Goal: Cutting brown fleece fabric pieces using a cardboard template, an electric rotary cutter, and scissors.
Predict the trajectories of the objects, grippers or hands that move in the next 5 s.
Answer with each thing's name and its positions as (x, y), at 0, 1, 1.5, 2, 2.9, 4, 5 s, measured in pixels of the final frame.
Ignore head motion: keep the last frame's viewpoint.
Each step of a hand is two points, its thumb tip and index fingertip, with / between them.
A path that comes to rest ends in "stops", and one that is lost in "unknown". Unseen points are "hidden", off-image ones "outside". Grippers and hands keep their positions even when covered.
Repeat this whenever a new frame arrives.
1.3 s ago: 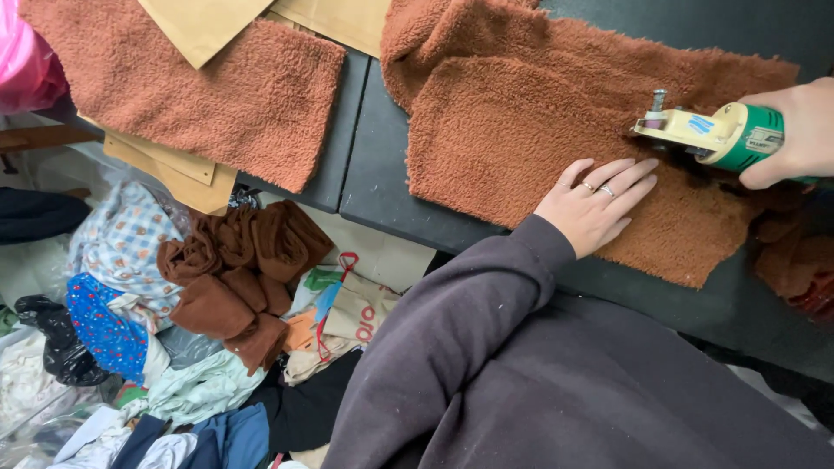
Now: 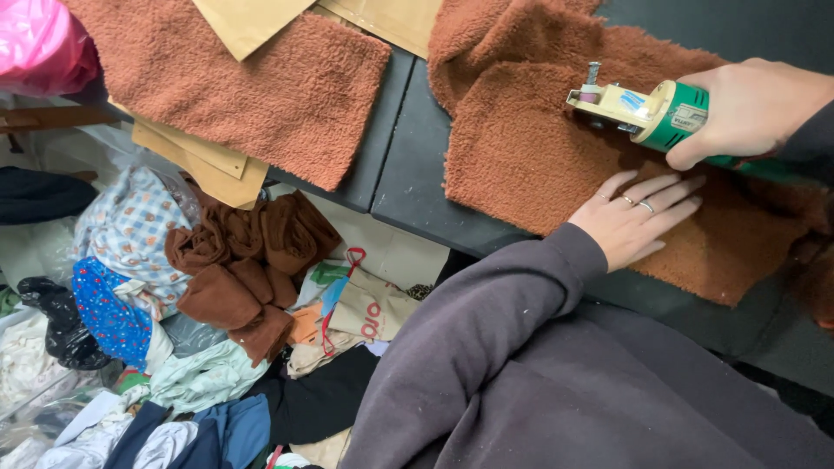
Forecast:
green and cream electric rotary cutter: (671, 117) (594, 87) (626, 94) (709, 291) (471, 281) (475, 295) (478, 250)
large brown fleece fabric: (599, 146) (599, 146) (604, 146) (629, 113) (629, 140) (622, 154) (621, 154)
left hand: (660, 235)/(696, 195) (594, 200)/(608, 181) (495, 128)/(496, 120) (472, 115)/(471, 74) (462, 206)/(459, 199) (453, 210)/(449, 202) (449, 222)/(447, 213)
right hand: (677, 166)/(680, 115) (599, 135)/(603, 93) (644, 141)/(645, 93) (689, 312)/(691, 280) (445, 284)/(459, 283) (447, 300)/(472, 291) (449, 252)/(469, 251)

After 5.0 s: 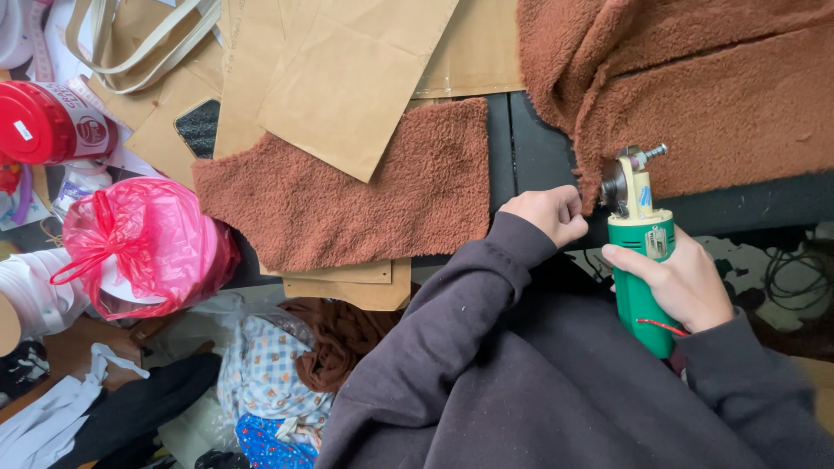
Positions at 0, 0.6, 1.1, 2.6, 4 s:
green and cream electric rotary cutter: (640, 234) (638, 211) (638, 187) (800, 251) (726, 65)
large brown fleece fabric: (697, 72) (696, 72) (700, 67) (827, 22) (784, 34)
left hand: (582, 223)/(572, 216) (581, 225)/(572, 218) (579, 223)/(571, 216) (488, 24)/(486, 18) (720, 165)/(681, 164)
right hand: (613, 252)/(623, 241) (612, 231)/(623, 220) (609, 202)/(615, 199) (773, 286)/(772, 226) (798, 77)/(742, 50)

